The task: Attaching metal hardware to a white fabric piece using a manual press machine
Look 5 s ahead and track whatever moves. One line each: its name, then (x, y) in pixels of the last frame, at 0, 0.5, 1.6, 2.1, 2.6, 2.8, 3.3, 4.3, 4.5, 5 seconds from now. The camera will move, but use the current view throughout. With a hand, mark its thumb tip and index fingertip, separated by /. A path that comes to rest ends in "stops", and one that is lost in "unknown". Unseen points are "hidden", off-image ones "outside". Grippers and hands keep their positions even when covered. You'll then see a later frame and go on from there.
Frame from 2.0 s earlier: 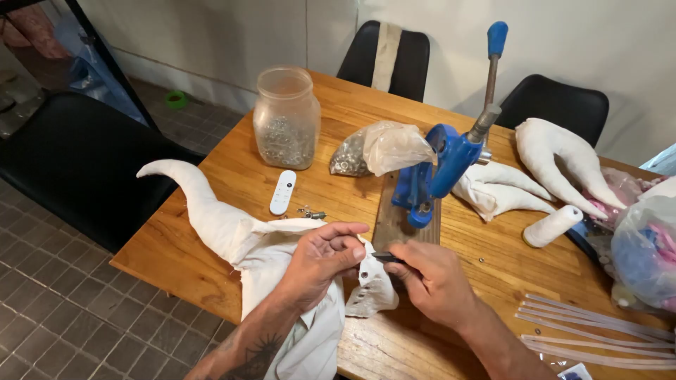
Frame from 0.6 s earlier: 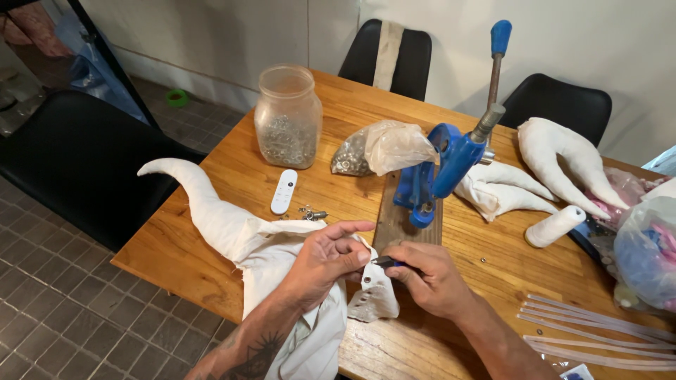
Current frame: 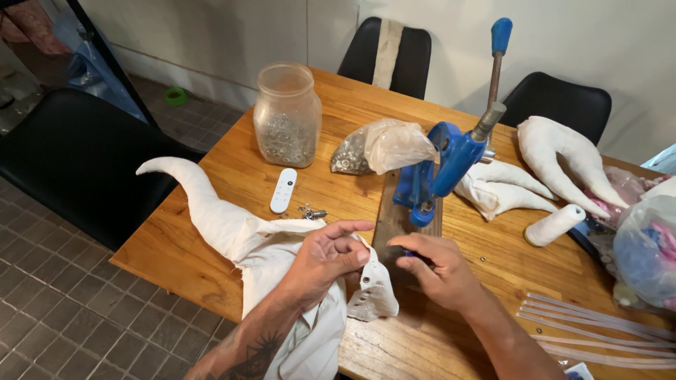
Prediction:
white fabric hood with stuffed horns: (269, 259) (270, 258) (272, 257) (273, 255) (273, 254) (272, 255) (272, 256) (258, 254) (256, 248) (259, 244)
dark blue thread snips: (406, 254) (396, 264) (399, 259) (398, 258) (399, 257) (397, 260) (396, 261) (510, 274) stops
left hand: (368, 255)/(372, 227) (368, 255)/(371, 228) (370, 257)/(371, 232) (370, 258)/(370, 234) (371, 258)/(371, 236) (371, 257)/(372, 236) (373, 259)/(374, 237) (342, 322)/(340, 325) (328, 329)/(343, 325) (326, 312)/(349, 314)
right hand: (399, 259)/(390, 246) (391, 272)/(383, 260) (398, 267)/(395, 250) (394, 267)/(391, 253) (398, 267)/(391, 252) (397, 268)/(389, 256) (394, 268)/(389, 258) (454, 281)/(452, 273) (341, 234)/(336, 235) (308, 208)/(306, 213)

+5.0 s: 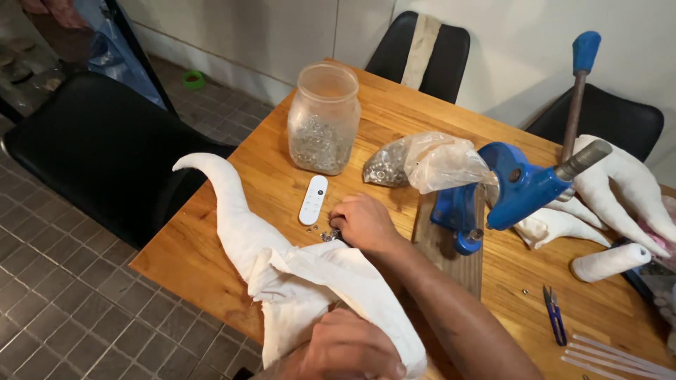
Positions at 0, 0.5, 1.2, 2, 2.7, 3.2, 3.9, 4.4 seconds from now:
white fabric hood with stuffed horns: (298, 283) (292, 284) (300, 297) (306, 295) (354, 276) (366, 286) (375, 289) (385, 285)
blue-handled press lever: (580, 82) (580, 82) (580, 82) (580, 82) (580, 82) (580, 82) (580, 82) (595, 83)
left hand: (378, 379)/(399, 376) (391, 318)/(387, 314) (410, 332)/(407, 323) (419, 336)/(419, 306) (464, 286)/(465, 277) (463, 228)/(458, 221) (469, 234)/(471, 220) (472, 236)/(472, 228)
right hand: (334, 220)/(331, 224) (397, 237)/(395, 239) (433, 348)/(433, 340) (438, 338)/(443, 319) (467, 284)/(459, 280) (475, 231)/(470, 227) (469, 234)/(469, 232) (661, 51)/(647, 59)

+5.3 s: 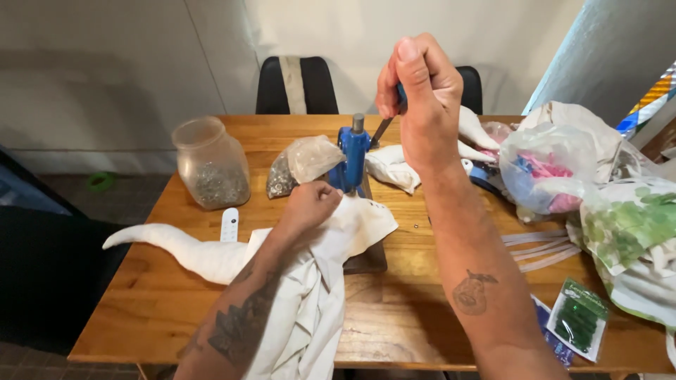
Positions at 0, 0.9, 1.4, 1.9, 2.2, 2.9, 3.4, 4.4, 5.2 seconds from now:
white fabric hood with stuffed horns: (306, 269) (306, 274) (303, 273) (306, 272) (303, 268) (306, 269) (300, 271) (286, 274) (302, 277)
blue-handled press lever: (393, 110) (397, 151) (384, 122) (362, 59) (362, 77) stops
left hand: (338, 193)/(335, 201) (339, 198)/(339, 191) (342, 200)/(342, 194) (337, 204)/(338, 199) (336, 204)/(337, 199) (333, 217)/(340, 225) (327, 220)/(331, 229) (271, 239)/(275, 251) (297, 281)/(288, 297)
right hand: (403, 48)/(401, 83) (415, 147)/(401, 160) (419, 74)/(395, 87) (362, 83)/(350, 82) (374, 122)/(368, 125) (344, 228)/(346, 207) (350, 233)/(349, 233) (365, 236)/(359, 240) (381, 286)/(387, 285)

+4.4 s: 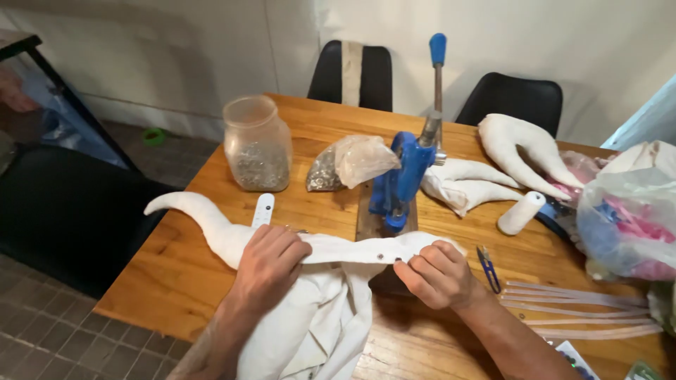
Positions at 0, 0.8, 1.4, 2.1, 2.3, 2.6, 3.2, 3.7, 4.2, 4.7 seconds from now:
white fabric hood with stuffed horns: (312, 285) (327, 291) (288, 292) (228, 255) (282, 269) (295, 252) (295, 263) (296, 265) (279, 264) (286, 267)
left hand: (303, 242)/(304, 256) (322, 295)/(310, 310) (280, 321)/(211, 286) (182, 326)/(166, 314) (220, 320)/(179, 321) (275, 315)/(244, 300) (384, 296)/(380, 280) (367, 296)/(353, 274) (331, 279)/(329, 276) (393, 305)/(399, 278)
right hand: (407, 263)/(399, 265) (414, 321)/(421, 321) (416, 339)/(416, 331) (420, 281)/(415, 272) (428, 285)/(425, 278) (418, 287)/(412, 280) (423, 288)/(414, 282) (429, 283)/(427, 276) (406, 258)/(409, 258) (427, 233)/(426, 235)

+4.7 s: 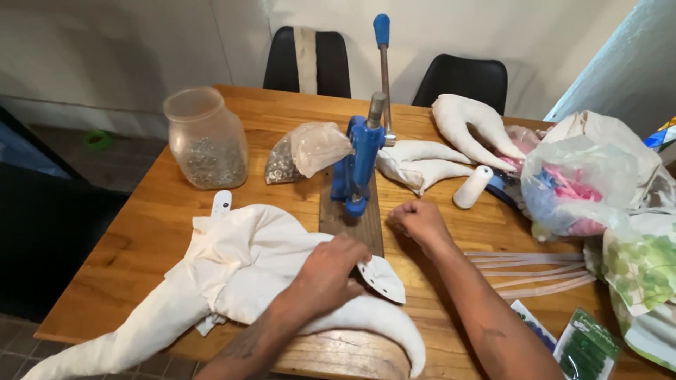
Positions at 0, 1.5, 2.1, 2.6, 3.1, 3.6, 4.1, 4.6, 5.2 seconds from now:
dark blue thread snips: (446, 242) (446, 242) (446, 242) (441, 232) (404, 226) (345, 231) (347, 233) (347, 230) (340, 235)
small iridescent sequin: hidden (357, 244) (345, 249) (335, 252) (335, 252) (335, 252) (335, 252) hidden hidden
left hand: (359, 289)/(363, 261) (349, 287)/(341, 266) (345, 292)/(341, 258) (344, 288)/(342, 255) (345, 290)/(342, 257) (346, 290)/(339, 260) (344, 287)/(340, 255) (345, 288)/(340, 255) (346, 293)/(340, 259)
right hand: (389, 216)/(389, 218) (361, 240)/(359, 242) (343, 251)/(345, 254) (436, 239)/(460, 241) (410, 234)/(396, 224) (335, 246)/(334, 237) (344, 240)/(340, 243) (344, 242)/(338, 237) (336, 247)/(331, 247)

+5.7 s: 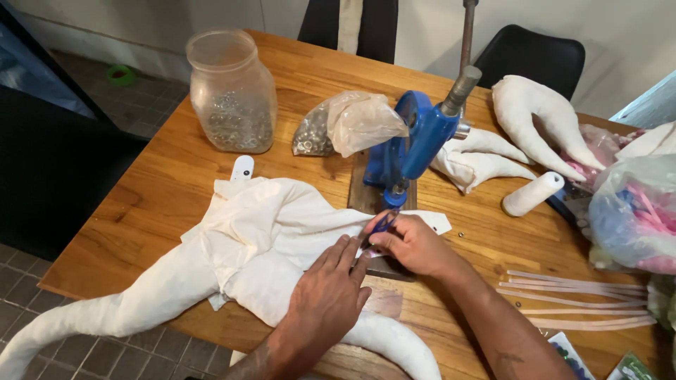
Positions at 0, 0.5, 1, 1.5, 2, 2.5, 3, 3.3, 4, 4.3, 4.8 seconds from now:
white fabric hood with stuffed horns: (263, 241) (262, 241) (262, 241) (264, 241) (262, 241) (263, 241) (264, 241) (266, 241) (266, 254) stops
dark blue thread snips: (380, 227) (376, 233) (377, 232) (378, 231) (376, 231) (372, 235) (373, 237) (376, 240) (386, 250) (382, 260) (386, 262)
left hand: (369, 290)/(367, 250) (371, 291)/(368, 252) (371, 292)/(368, 254) (370, 293)/(367, 253) (368, 291)/(368, 256) (369, 291)/(367, 252) (369, 290)/(366, 252) (369, 291)/(367, 258) (357, 265)/(364, 254) (338, 253)/(350, 257) (342, 254)/(353, 261)
right hand: (372, 235)/(366, 234) (367, 241)/(360, 242) (367, 242)/(360, 240) (369, 243)/(362, 240) (367, 242)/(361, 241) (363, 246)/(360, 246) (363, 247)/(360, 246) (364, 246)/(362, 246) (366, 250)/(360, 248) (362, 257)/(359, 250) (367, 257)/(363, 252)

